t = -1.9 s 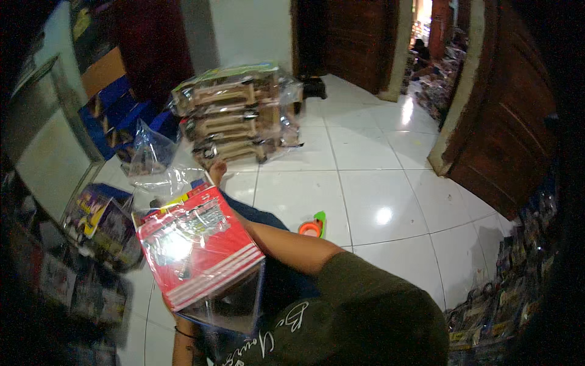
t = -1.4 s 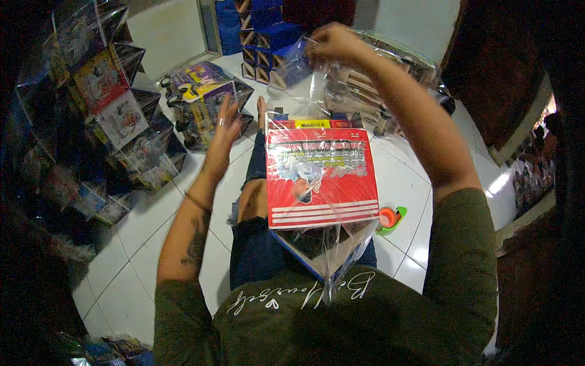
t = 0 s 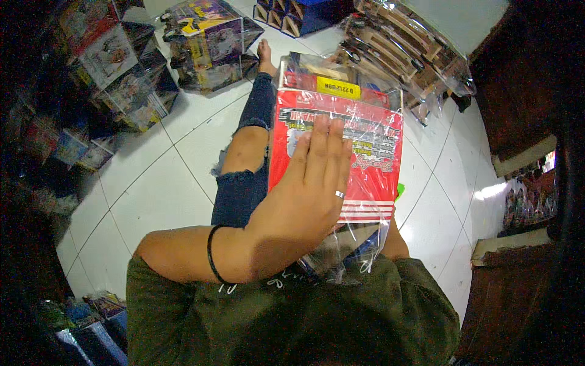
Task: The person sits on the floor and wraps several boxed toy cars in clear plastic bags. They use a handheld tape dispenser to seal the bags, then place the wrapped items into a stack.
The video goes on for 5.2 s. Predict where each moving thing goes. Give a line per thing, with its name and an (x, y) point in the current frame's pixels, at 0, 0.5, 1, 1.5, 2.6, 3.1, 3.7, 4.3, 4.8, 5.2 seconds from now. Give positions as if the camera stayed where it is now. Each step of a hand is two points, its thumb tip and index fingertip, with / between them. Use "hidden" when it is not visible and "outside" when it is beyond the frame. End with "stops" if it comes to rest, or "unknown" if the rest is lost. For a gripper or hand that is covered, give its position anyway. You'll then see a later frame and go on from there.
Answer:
red and blue toy truck in clear plastic bag: (338, 165) (341, 171) (340, 164) (332, 162) (321, 89) (340, 124) (341, 171) (331, 177) (339, 174) (326, 166)
green and orange tape dispenser: (400, 190) (293, 85) (336, 98) (442, 164) (392, 199) (392, 199) (392, 199) hidden hidden hidden
left hand: (329, 202)/(340, 140) (325, 203)/(326, 162) (319, 203)/(315, 178) (313, 198)/(326, 154) (359, 39)/(326, 42) (312, 133)/(263, 54) (288, 172)/(278, 32) (335, 269)/(341, 148) (334, 239)/(351, 117) (329, 268)/(362, 190)
right hand: (382, 189)/(384, 198) (346, 94)/(313, 39) (401, 121)/(350, 97) (457, 187)/(450, 167) (385, 127)/(369, 101) (392, 60)/(371, 41) (460, 80)/(484, 28) (335, 260)/(350, 190) (309, 266)/(323, 185) (397, 173)/(410, 160)

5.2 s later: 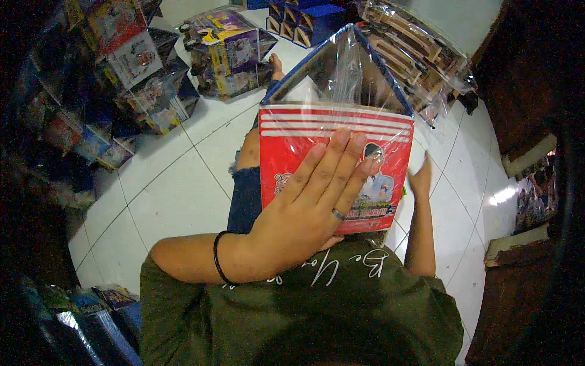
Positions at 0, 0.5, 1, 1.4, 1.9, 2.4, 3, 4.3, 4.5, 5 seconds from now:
red and blue toy truck in clear plastic bag: (335, 142) (347, 99) (349, 112) (347, 115) (339, 117) (333, 111) (335, 129) (264, 140) (258, 128) (251, 128)
green and orange tape dispenser: hidden (419, 156) (258, 53) (239, 25) (455, 136) (401, 165) (409, 183) hidden hidden hidden
left hand: (341, 242)/(365, 158) (359, 175)/(375, 85) (363, 164)/(368, 79) (362, 158)/(369, 79) (336, 194)/(360, 111) (323, 193)/(315, 112) (328, 214)/(320, 109) (350, 171)/(345, 132) (317, 204)/(326, 172) (205, 138)/(201, 127)
right hand: (406, 170)/(418, 158) (423, 157)/(420, 158) (256, 68)/(249, 48) (364, 69)/(333, 49) (474, 162)/(467, 149) (399, 166)/(393, 154) (424, 123)/(425, 99) (258, 82)/(255, 89) (266, 68)/(249, 70) (213, 79)/(202, 58)

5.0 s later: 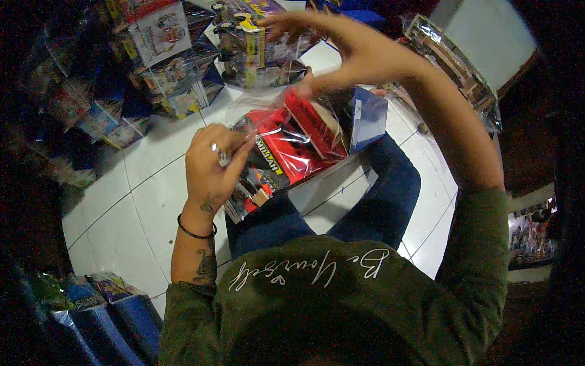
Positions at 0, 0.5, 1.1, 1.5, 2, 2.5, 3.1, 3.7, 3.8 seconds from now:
red and blue toy truck in clear plastic bag: (302, 146) (270, 145) (270, 149) (266, 148) (267, 151) (267, 149) stops
left hand: (246, 148)/(243, 134) (238, 94)/(247, 100) (246, 92)/(239, 77) (254, 87)/(246, 78) (254, 81)/(255, 80) (248, 97)/(239, 81) (248, 96)/(241, 81) (242, 115)/(235, 106) (241, 116)/(233, 107)
right hand: (282, 88)/(270, 56) (274, 61)/(257, 43) (284, 91)/(288, 77) (270, 76)/(272, 71) (259, 88)/(256, 69) (281, 87)/(273, 75) (281, 86)/(278, 70) (292, 95)/(290, 83) (292, 95)/(288, 82)

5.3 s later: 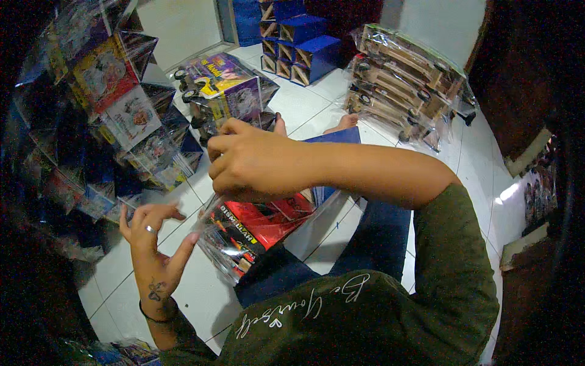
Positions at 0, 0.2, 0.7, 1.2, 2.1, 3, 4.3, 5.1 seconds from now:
red and blue toy truck in clear plastic bag: (274, 206) (277, 205) (269, 208) (272, 201) (258, 215) (258, 217) (302, 185) (301, 184)
left hand: (196, 225)/(189, 220) (210, 205)/(205, 200) (214, 191)/(215, 193) (218, 206)/(217, 204) (227, 193)/(229, 192) (212, 223)/(200, 216) (234, 212)/(227, 209) (229, 206)/(222, 205)
right hand: (239, 198)/(234, 189) (235, 195)/(233, 186) (235, 194)/(222, 188) (256, 166)/(251, 154) (258, 187)/(245, 181) (257, 189)/(251, 181) (380, 170)/(389, 166) (380, 178)/(384, 178)

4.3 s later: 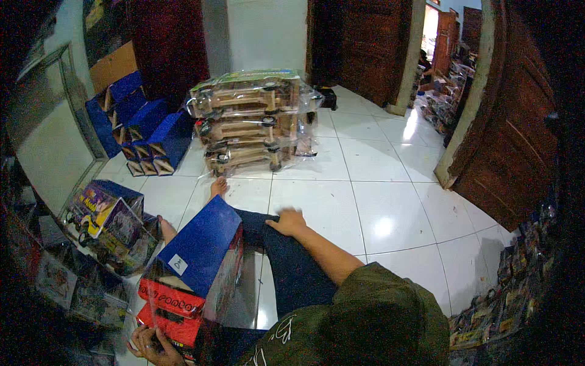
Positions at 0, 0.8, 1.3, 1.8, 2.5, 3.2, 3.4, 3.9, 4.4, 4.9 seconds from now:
red and blue toy truck in clear plastic bag: (192, 279) (194, 277) (192, 277) (192, 279) (193, 276) (177, 318) (173, 327) (170, 328) (176, 321) (172, 324)
right hand: (260, 217)/(267, 207) (267, 221)/(273, 217) (267, 221)/(273, 218) (269, 221)/(273, 216) (271, 220)/(274, 213) (155, 309)/(139, 305) (156, 305)/(147, 302) (157, 301)/(147, 302) (164, 304)/(154, 302) (163, 292)/(147, 289)

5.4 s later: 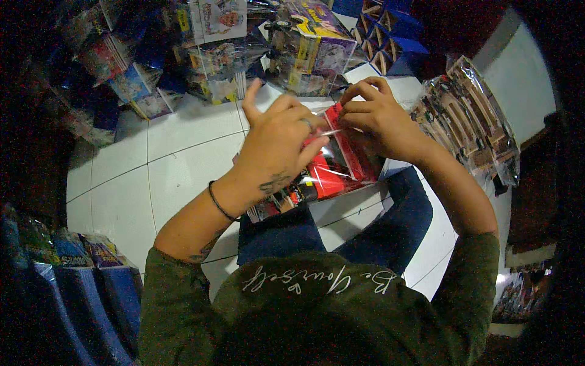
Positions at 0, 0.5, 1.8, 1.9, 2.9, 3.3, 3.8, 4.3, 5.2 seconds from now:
red and blue toy truck in clear plastic bag: (324, 160) (328, 164) (326, 157) (323, 157) (328, 154) (326, 167) (320, 180) (318, 178) (324, 174)
green and orange tape dispenser: hidden hidden (423, 223) (423, 223) (423, 223) (415, 235) (287, 127) (285, 115) (327, 317)
left hand: (319, 141)/(314, 127) (322, 133)/(315, 130) (265, 172)/(264, 165) (262, 175)/(261, 169) (312, 217)/(307, 162) (328, 219)/(319, 171) (314, 232)/(319, 184) (318, 229)/(320, 182) (308, 228)/(309, 180)
right hand: (352, 134)/(344, 122) (348, 139)/(334, 126) (296, 185)/(286, 161) (296, 186)/(286, 162) (411, 220)/(438, 219) (423, 224)/(418, 220) (282, 111)/(288, 90) (272, 92)/(271, 83) (354, 265)/(355, 237)

